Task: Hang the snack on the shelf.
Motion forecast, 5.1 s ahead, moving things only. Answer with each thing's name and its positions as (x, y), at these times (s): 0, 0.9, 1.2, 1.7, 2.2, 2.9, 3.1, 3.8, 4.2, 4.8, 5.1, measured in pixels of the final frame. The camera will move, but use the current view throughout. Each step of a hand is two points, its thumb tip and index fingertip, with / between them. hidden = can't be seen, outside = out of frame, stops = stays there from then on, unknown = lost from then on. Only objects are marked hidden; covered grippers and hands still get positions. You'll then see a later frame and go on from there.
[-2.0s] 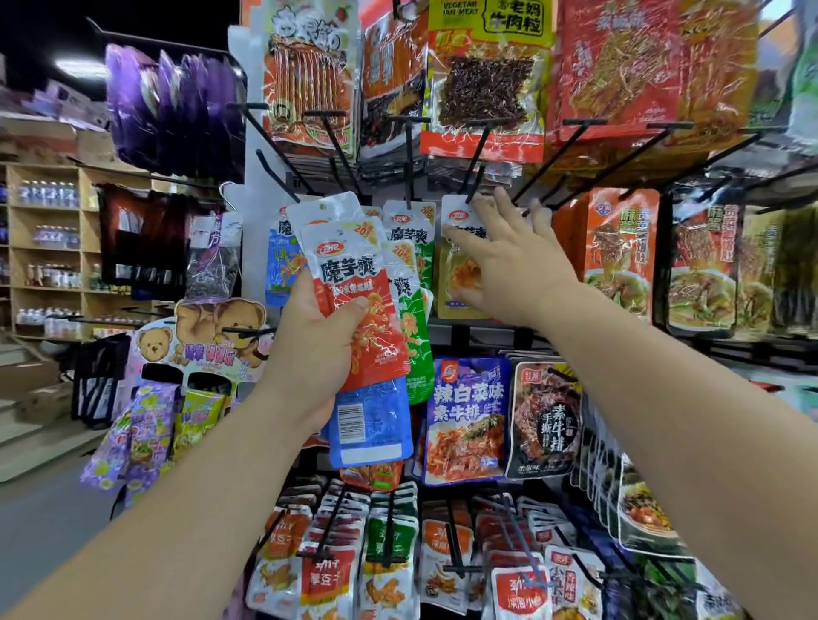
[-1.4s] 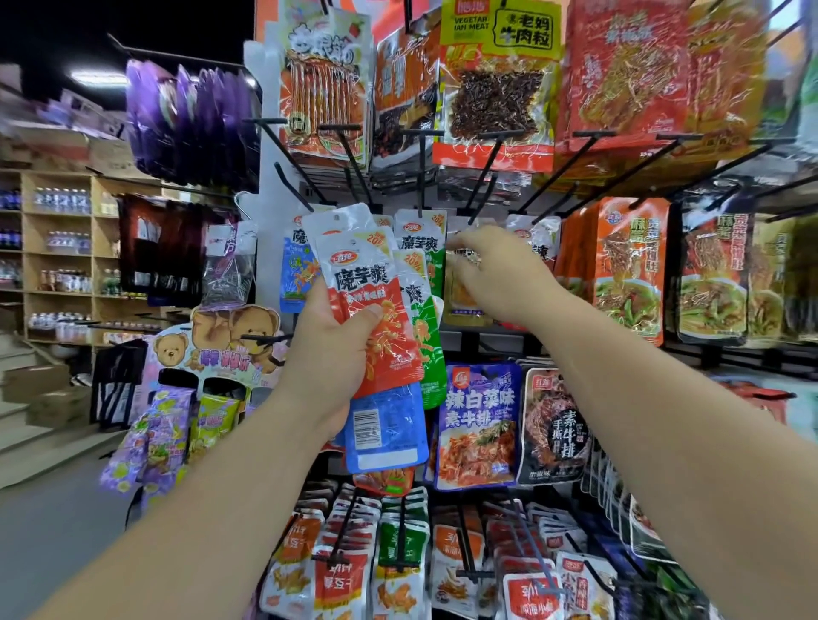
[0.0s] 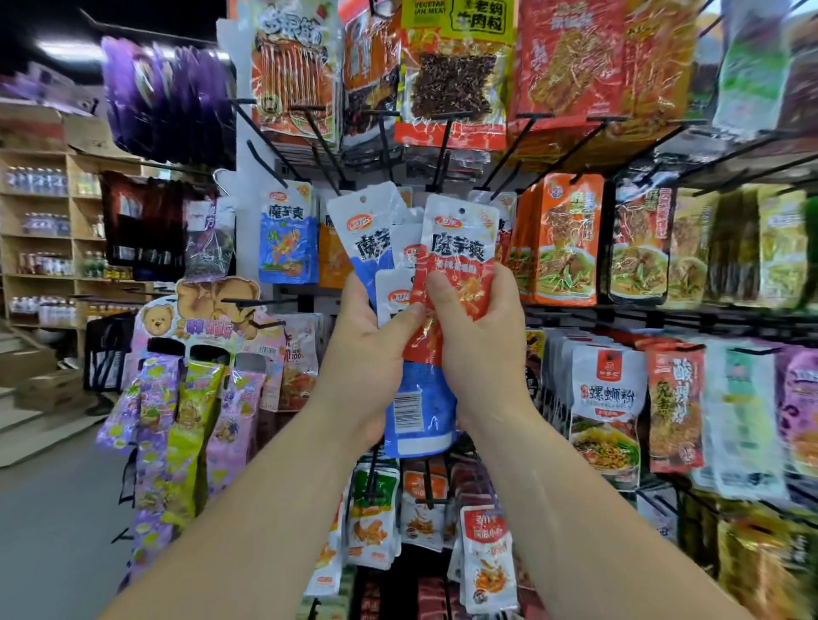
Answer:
red konjac snack packet: (454, 271) (528, 235) (526, 224) (518, 227) (516, 221) (518, 228) (512, 234) (492, 241) (483, 245) (488, 238) (488, 238)
blue konjac snack packet: (417, 390) (404, 299) (409, 279) (399, 291) (399, 294) (400, 296) (401, 297) (403, 299) (401, 299) (398, 299) (357, 389)
green konjac snack packet: (437, 276) (440, 247) (444, 237) (436, 244) (433, 244) (436, 244) (436, 246) (439, 251) (434, 253) (427, 239) (331, 287)
blue konjac snack packet: (368, 236) (358, 175) (379, 160) (364, 178) (363, 178) (368, 176) (367, 176) (375, 180) (374, 180) (332, 175) (291, 260)
left hand: (422, 302)/(409, 253) (403, 229)/(371, 203) (409, 218)/(378, 177) (393, 236)/(381, 194) (393, 240)/(386, 199) (396, 242)/(390, 202) (396, 240)/(387, 200) (403, 243)/(399, 201) (401, 244)/(397, 202) (387, 242)/(373, 207) (346, 320)/(324, 281)
right hand: (432, 264)/(464, 257) (534, 213)/(554, 198) (538, 203)/(535, 207) (536, 170)/(560, 197) (542, 165)/(557, 196) (528, 159)/(547, 198) (523, 175)/(545, 176) (485, 269)/(483, 218) (478, 275)/(475, 228) (399, 282)/(430, 247) (353, 376)/(364, 328)

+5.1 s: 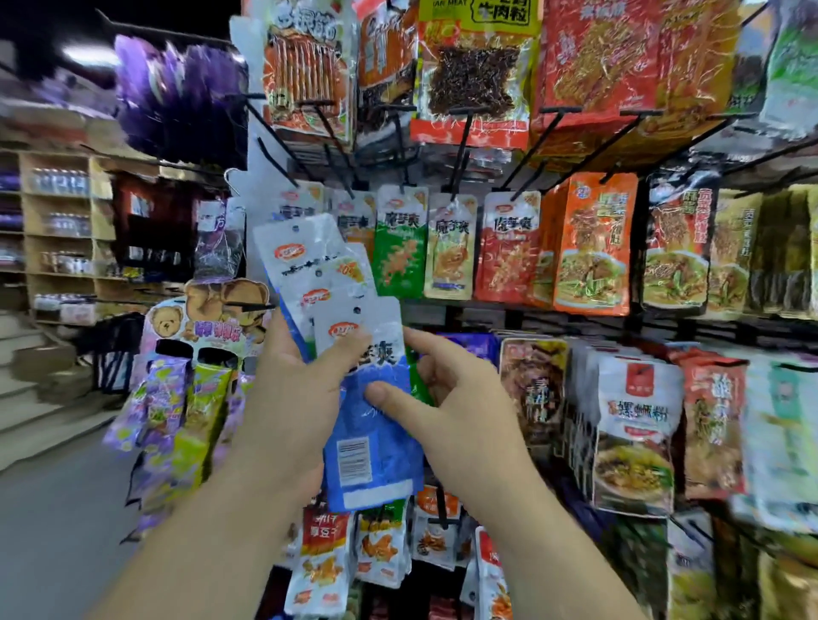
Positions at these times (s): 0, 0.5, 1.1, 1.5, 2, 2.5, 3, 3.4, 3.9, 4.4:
blue konjac snack packet: (368, 403) (292, 551) (228, 590) (130, 560) (120, 539) (258, 257) (269, 203) (263, 200) (267, 207) (276, 220)
green konjac snack packet: (343, 291) (233, 486) (145, 603) (84, 596) (53, 531) (155, 303) (211, 311) stops
blue konjac snack packet: hidden hidden outside outside outside (134, 402) (208, 399) (205, 402) (202, 401) (211, 400)
blue konjac snack packet: (300, 262) (212, 407) (83, 505) (55, 495) (40, 421) (107, 212) (153, 233) stops
left hand: (357, 328)/(336, 285) (261, 485)/(251, 429) (143, 573)/(133, 525) (94, 570)/(96, 523) (64, 504)/(77, 455) (157, 276)/(138, 242) (197, 289)/(192, 259) (191, 296)/(185, 263) stops
right hand: (365, 388)/(377, 337) (301, 521)/(306, 489) (214, 562)/(229, 540) (100, 592)/(105, 578) (103, 496)/(127, 477) (251, 184)/(271, 223) (282, 126)/(287, 161) (284, 128)/(286, 163) (285, 135)/(289, 170) (290, 213)/(295, 181)

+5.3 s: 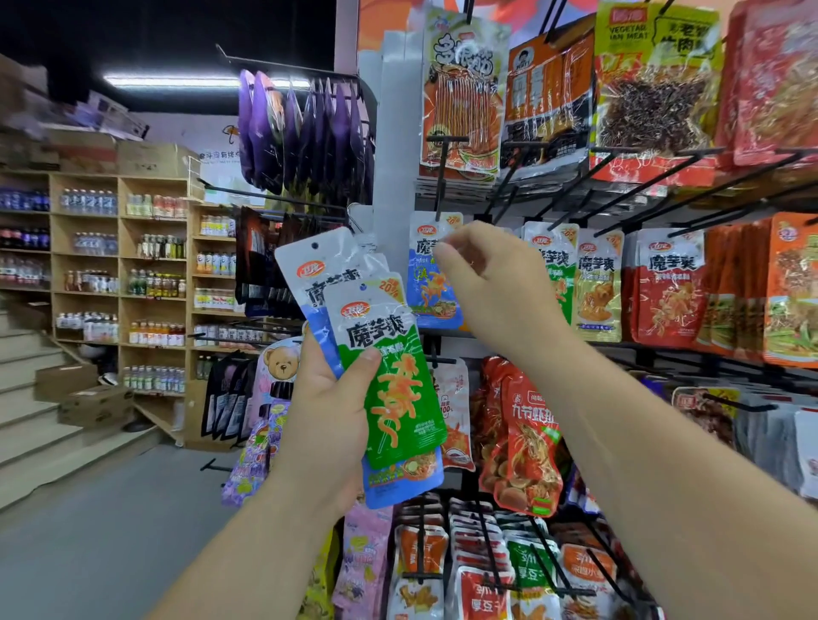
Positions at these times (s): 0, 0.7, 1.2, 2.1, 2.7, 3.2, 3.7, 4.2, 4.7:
green konjac snack packet: (387, 371) (542, 382) (615, 371) (587, 263) (548, 279) (543, 282) (561, 261) stops
blue konjac snack packet: (404, 477) (547, 526) (540, 397) (482, 350) (478, 359) (485, 359) (480, 338) (459, 341) (446, 251)
blue konjac snack packet: (320, 281) (456, 291) (487, 264) (450, 234) (455, 241) (467, 242) (436, 228) (378, 255) (366, 296)
blue konjac snack packet: hidden hidden (539, 243) (495, 228) (498, 240) (509, 243) (483, 219) (422, 232) (403, 368)
left hand: (377, 349)/(369, 310) (526, 358)/(502, 305) (520, 310)/(514, 276) (473, 287)/(463, 250) (477, 290)/(455, 247) (482, 287)/(489, 256) (472, 273)/(467, 244) (394, 273)/(403, 245) (369, 303)/(365, 268)
right hand: (439, 245)/(438, 252) (528, 303)/(564, 335) (614, 295)/(623, 305) (596, 198)/(630, 228) (568, 225)/(584, 224) (533, 308)/(531, 244) (521, 257)/(530, 294) (460, 274)/(480, 294) (456, 182)/(483, 211)

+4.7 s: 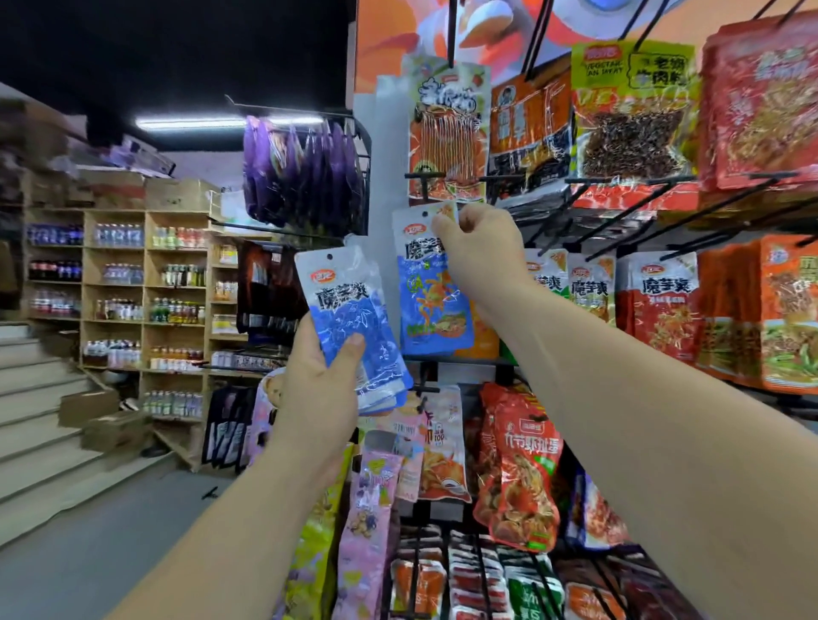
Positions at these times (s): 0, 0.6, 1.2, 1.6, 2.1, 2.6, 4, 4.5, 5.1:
blue konjac snack packet: (431, 280) (425, 284) (424, 293) (424, 299) (416, 295) (423, 298) (448, 311) stops
blue konjac snack packet: (351, 326) (349, 326) (351, 329) (352, 329) (356, 329) (358, 328) (556, 559) (551, 509) (547, 457)
blue konjac snack packet: (387, 396) (385, 404) (386, 408) (387, 407) (389, 402) (389, 401) (465, 513) (515, 510) (500, 528)
left hand: (353, 333)/(350, 299) (351, 335)/(344, 298) (352, 335)/(347, 298) (355, 334)/(350, 297) (357, 331)/(351, 297) (360, 330)/(356, 294) (462, 528)/(460, 464) (510, 529)/(520, 474) (512, 526)/(501, 487)
right hand: (439, 214)/(464, 241) (440, 227)/(462, 240) (420, 308)/(440, 236) (411, 326)/(406, 256) (399, 318)/(404, 251) (405, 331)/(406, 273) (574, 492)/(574, 482) unknown

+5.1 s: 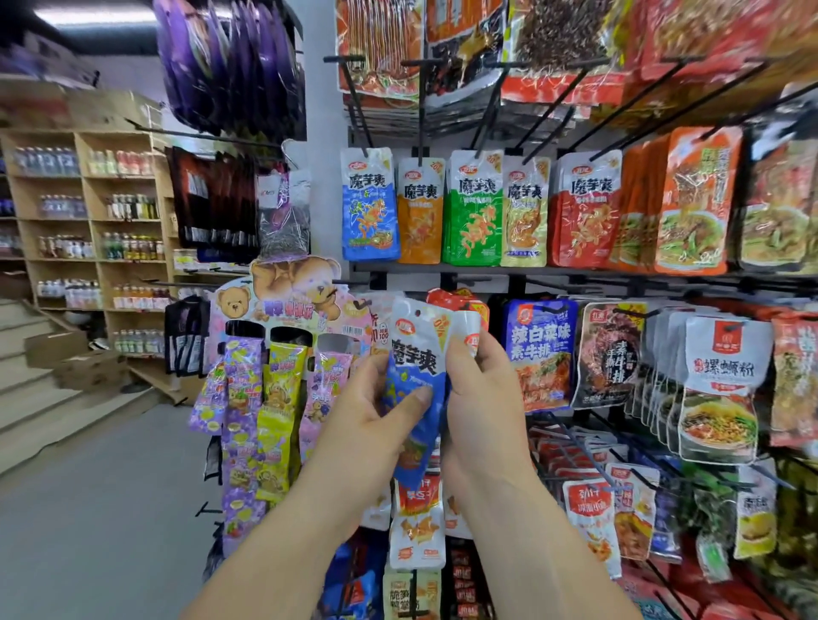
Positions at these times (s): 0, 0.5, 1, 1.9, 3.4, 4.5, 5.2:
blue konjac snack packet: (463, 335) (449, 278) (406, 210) (404, 228) (412, 246) (363, 185) (361, 198)
blue konjac snack packet: (415, 387) (331, 214) (355, 182) (354, 181) (367, 206) hidden hidden
left hand: (426, 386)/(417, 356) (344, 203)/(327, 200) (355, 150)/(350, 140) (342, 116)/(354, 132) (361, 155)/(333, 180) (343, 110)/(339, 131) (343, 123)/(336, 152)
right hand: (451, 336)/(437, 342) (453, 160)/(450, 213) (395, 116)/(396, 136) (399, 135)/(400, 156) (424, 167)/(422, 189) (371, 102)/(390, 144) (371, 128)/(388, 163)

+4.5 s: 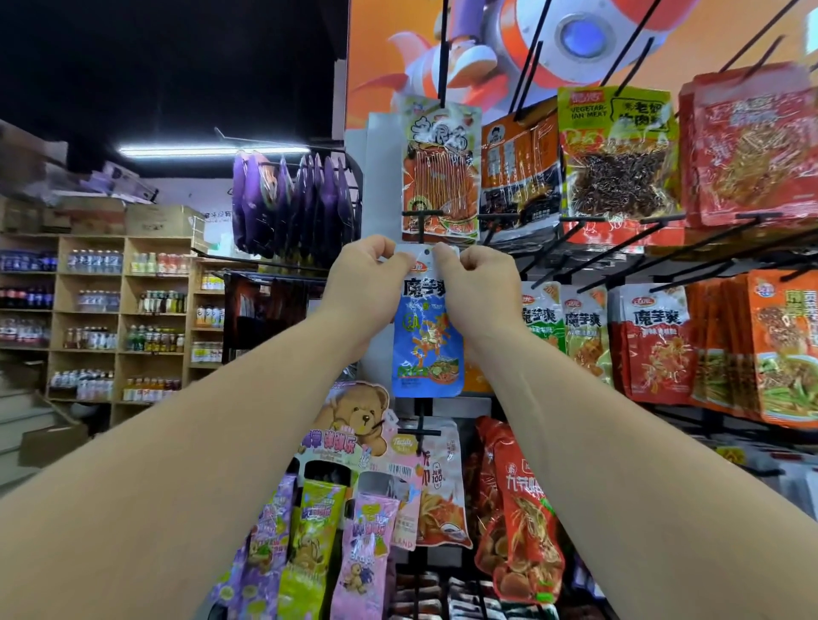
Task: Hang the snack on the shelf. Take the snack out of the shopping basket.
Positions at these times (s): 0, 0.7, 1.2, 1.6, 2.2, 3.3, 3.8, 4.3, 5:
blue konjac snack packet: (428, 321) (421, 331) (429, 337) (416, 334) (427, 334) hidden hidden hidden hidden
left hand: (409, 250)/(405, 269) (405, 259)/(396, 285) (408, 271)/(398, 289) (410, 297)/(393, 298) (390, 349)/(379, 339) unknown
right hand: (438, 243)/(459, 283) (433, 264)/(453, 298) (428, 339)/(441, 261) (442, 365)/(401, 317) (483, 378)/(426, 329) outside unknown

